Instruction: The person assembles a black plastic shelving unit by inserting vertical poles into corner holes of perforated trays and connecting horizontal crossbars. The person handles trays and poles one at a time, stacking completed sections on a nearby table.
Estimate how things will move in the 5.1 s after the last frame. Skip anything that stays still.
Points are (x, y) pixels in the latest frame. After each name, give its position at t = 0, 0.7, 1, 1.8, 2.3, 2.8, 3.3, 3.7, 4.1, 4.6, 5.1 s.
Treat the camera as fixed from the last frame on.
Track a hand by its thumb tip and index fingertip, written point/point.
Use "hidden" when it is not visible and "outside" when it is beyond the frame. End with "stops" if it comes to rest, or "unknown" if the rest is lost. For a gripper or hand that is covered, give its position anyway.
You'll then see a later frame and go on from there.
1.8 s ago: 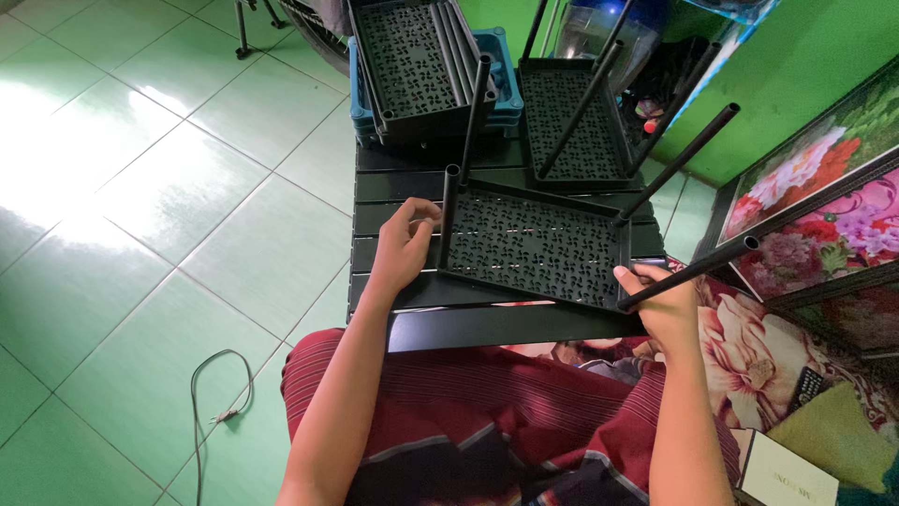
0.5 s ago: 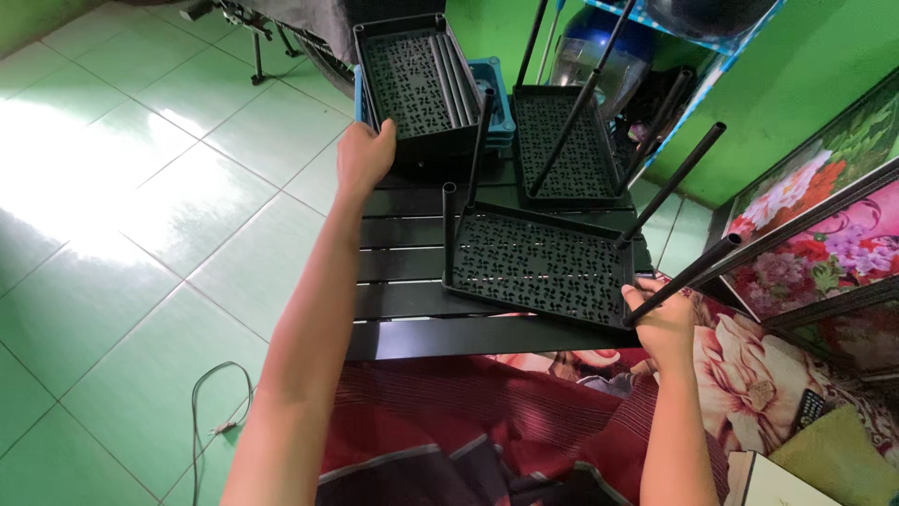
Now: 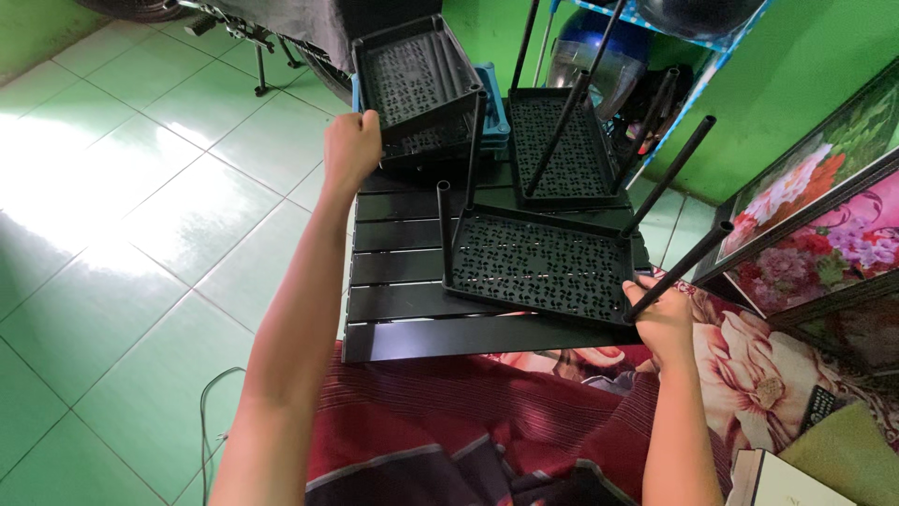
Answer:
black perforated tray with four poles: (539, 264) (524, 267) (484, 202) (421, 77) (428, 80) stops
black perforated tray: (416, 77) (250, 113) (236, 166) (278, 224) (317, 244) (411, 277) (493, 271) (514, 271) (526, 263) (531, 260) (532, 256)
black plastic pole: hidden hidden hidden hidden hidden hidden (513, 287) (513, 287) (513, 287) (519, 281) (548, 224)
left hand: (368, 112)/(366, 136) (205, 173)/(214, 198) (195, 230)/(205, 250) (230, 294)/(235, 316) (257, 310)/(258, 335) (348, 332)/(343, 345) (473, 343)/(451, 358) (470, 314)/(470, 286) (490, 306)/(478, 295) (498, 305)/(481, 284) (482, 242)/(462, 204)
right hand: (626, 286)/(632, 281) (636, 285)/(633, 275) (600, 234)/(595, 234) (467, 93)/(476, 112) (482, 109)/(498, 128) (494, 252)/(492, 271) (555, 276)/(556, 267) (570, 242)/(575, 231) (567, 297)/(568, 292) (575, 301)/(576, 289) (590, 265)/(587, 249)

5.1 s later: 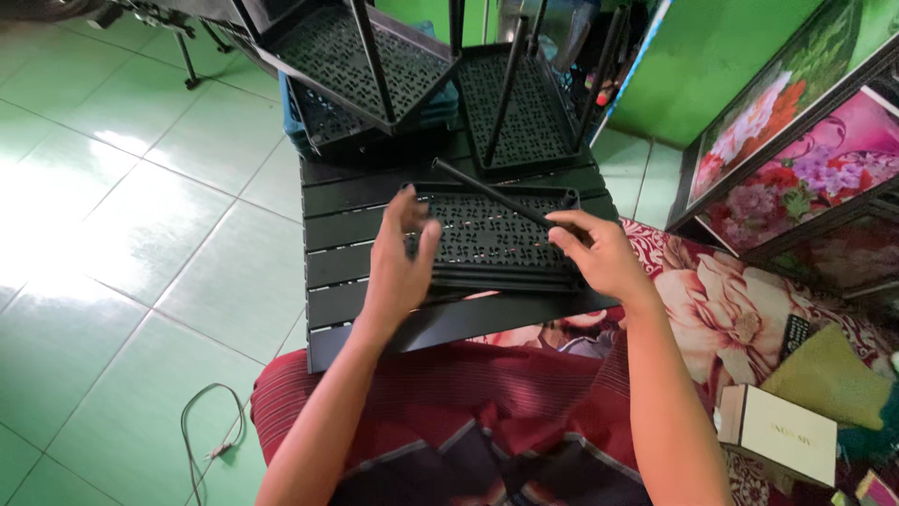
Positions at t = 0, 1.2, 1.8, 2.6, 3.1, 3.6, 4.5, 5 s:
black plastic pole: (503, 198) (509, 191) (502, 191) (502, 196) (545, 200) (539, 212) (521, 204) (487, 269)
left hand: (436, 226)/(409, 188) (421, 206)/(421, 188) (410, 199)/(410, 179) (415, 209)/(412, 188) (458, 234)/(453, 223) (469, 241)/(467, 221) (444, 221)/(448, 207) (389, 209)/(387, 216)
right hand: (551, 235)/(547, 219) (604, 197)/(595, 178) (598, 203)/(587, 184) (594, 200)/(581, 184) (585, 197)/(573, 187) (527, 219)/(515, 211) (625, 187)/(634, 167) (485, 277)/(499, 254)

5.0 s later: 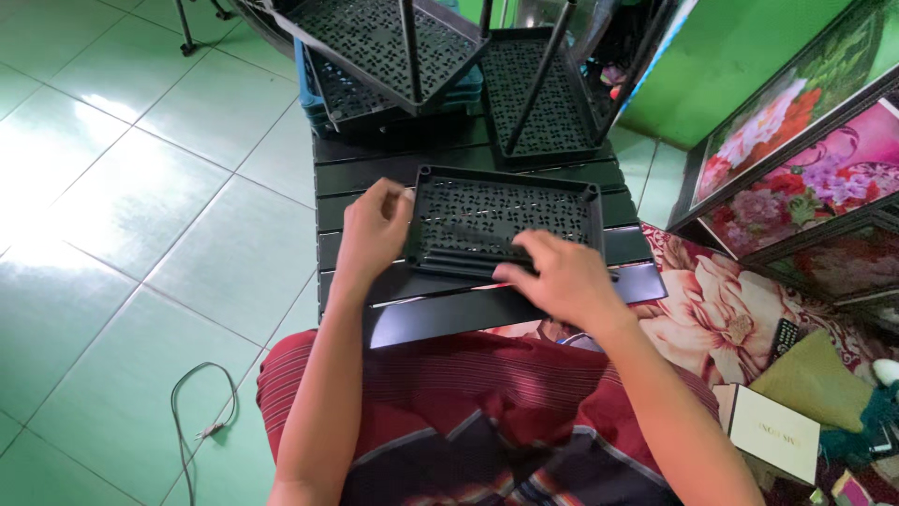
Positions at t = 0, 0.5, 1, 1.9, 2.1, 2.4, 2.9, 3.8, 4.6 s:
black perforated tray: (506, 225) (514, 222) (515, 213) (512, 213) (512, 210) (510, 206) (508, 202) (507, 218) (513, 221)
black plastic pole: (508, 261) (505, 265) (507, 260) (533, 233) (530, 223) (517, 223) (500, 213) (463, 198) (440, 192)
bunch of black plastic poles: (471, 263) (471, 263) (471, 263) (471, 263) (471, 263) (471, 263) (471, 263) (471, 263) (582, 180)
left hand: (408, 194)/(403, 201) (425, 225)/(414, 222) (420, 201)/(437, 198) (423, 210)/(451, 203) (424, 210)/(454, 203) (423, 209)/(438, 189) (421, 208)/(432, 183) (428, 220)/(437, 190) (428, 216)/(436, 194)
right hand: (503, 269)/(519, 246) (504, 279)/(505, 268) (502, 274)/(498, 249) (503, 249)/(507, 235) (496, 243)/(508, 234) (495, 247)/(485, 230) (462, 245)/(471, 243) (536, 233)/(552, 205) (594, 223)/(608, 224)

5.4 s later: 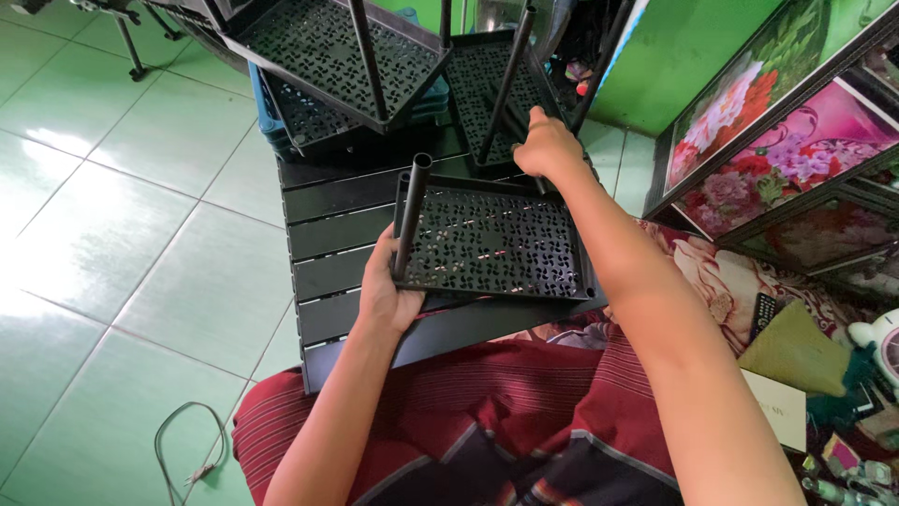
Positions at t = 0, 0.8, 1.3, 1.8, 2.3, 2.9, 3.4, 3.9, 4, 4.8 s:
black perforated tray: (492, 239) (492, 242) (493, 243) (496, 244) (488, 244) (454, 252) (392, 248) (419, 227) (427, 225) (426, 213)
black plastic pole: (412, 216) (407, 211) (409, 212) (405, 212) (449, 233) (629, 269) (586, 281) (585, 258) (590, 256) (567, 249)
bunch of black plastic poles: (517, 138) (503, 154) (495, 134) stops
left hand: (401, 240)/(409, 215) (401, 242)/(410, 218) (402, 243)/(411, 219) (402, 241)/(412, 218) (407, 247)/(403, 206) (416, 301)/(425, 240) (408, 264)/(406, 221) (446, 221)/(448, 189) (450, 217)/(459, 179) (414, 187)/(453, 135)
right hand: (517, 151)/(538, 128) (505, 194)/(527, 159) (507, 161)/(525, 135) (523, 173)/(536, 146) (515, 250)/(526, 231) (483, 338)/(478, 326) (587, 342)/(646, 305) (627, 271)/(643, 245) (635, 273)/(639, 243) (614, 269)/(609, 236)

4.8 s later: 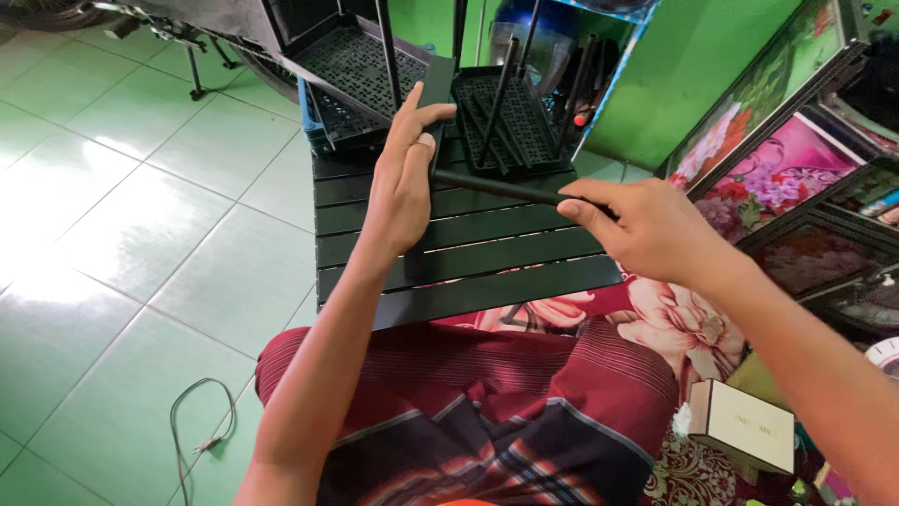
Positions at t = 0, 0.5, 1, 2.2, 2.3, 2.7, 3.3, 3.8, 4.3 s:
black perforated tray: (430, 162) (431, 166) (435, 164) (433, 171) (438, 171) (439, 173) (432, 177) (428, 173) (445, 218)
black plastic pole: (531, 194) (532, 192) (539, 189) (538, 178) (542, 173) (537, 180) (531, 186) (497, 161) (341, 125)
left hand: (422, 140)/(452, 108) (424, 149)/(442, 150) (427, 146)/(448, 150) (423, 136)/(444, 134) (423, 139)/(443, 135) (422, 137)/(441, 140) (419, 144)/(436, 147) (378, 141)/(399, 137) (331, 207)/(346, 194)
right hand: (565, 211)/(566, 191) (556, 215)/(604, 212) (557, 209)/(606, 194) (554, 196)/(589, 182) (559, 188)/(589, 180) (548, 200)/(598, 196) (544, 198)/(596, 199) (540, 150)/(573, 141) (530, 244)/(548, 233)

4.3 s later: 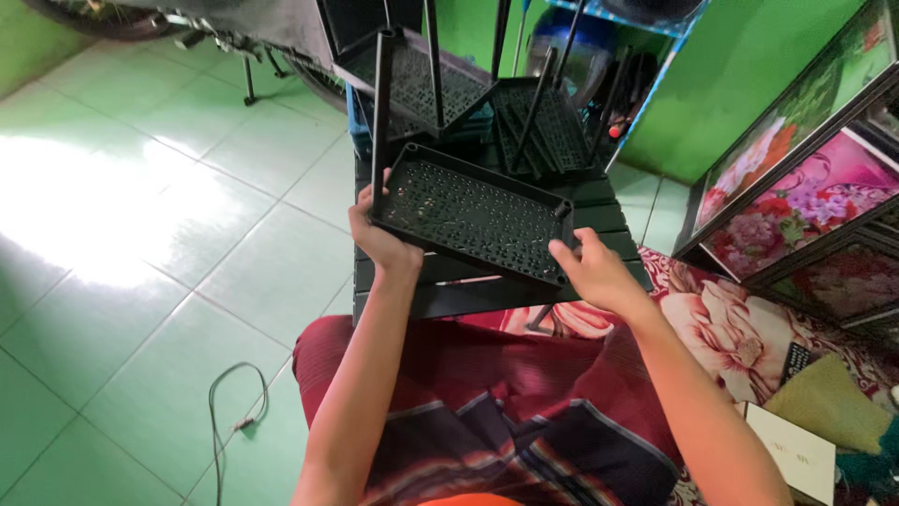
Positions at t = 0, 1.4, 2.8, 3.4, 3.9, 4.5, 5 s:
black perforated tray: (473, 215) (512, 216) (523, 218) stops
black plastic pole: (381, 124) (432, 199) (450, 185) stops
black plastic pole: hidden (546, 143) (614, 155) (596, 124) (577, 135) (549, 139) (550, 143)
left hand: (366, 202)/(381, 190) (450, 245)/(445, 223) (445, 244)/(415, 213) (600, 211)/(592, 171) (593, 115)/(591, 95) (520, 84)/(511, 48) (524, 94)/(513, 52)
right hand: (556, 246)/(574, 237) (558, 179)/(568, 163) (650, 210)/(642, 204) (618, 212)/(597, 208) (589, 221)/(572, 220) (615, 216)/(592, 202) (608, 216)/(587, 204)

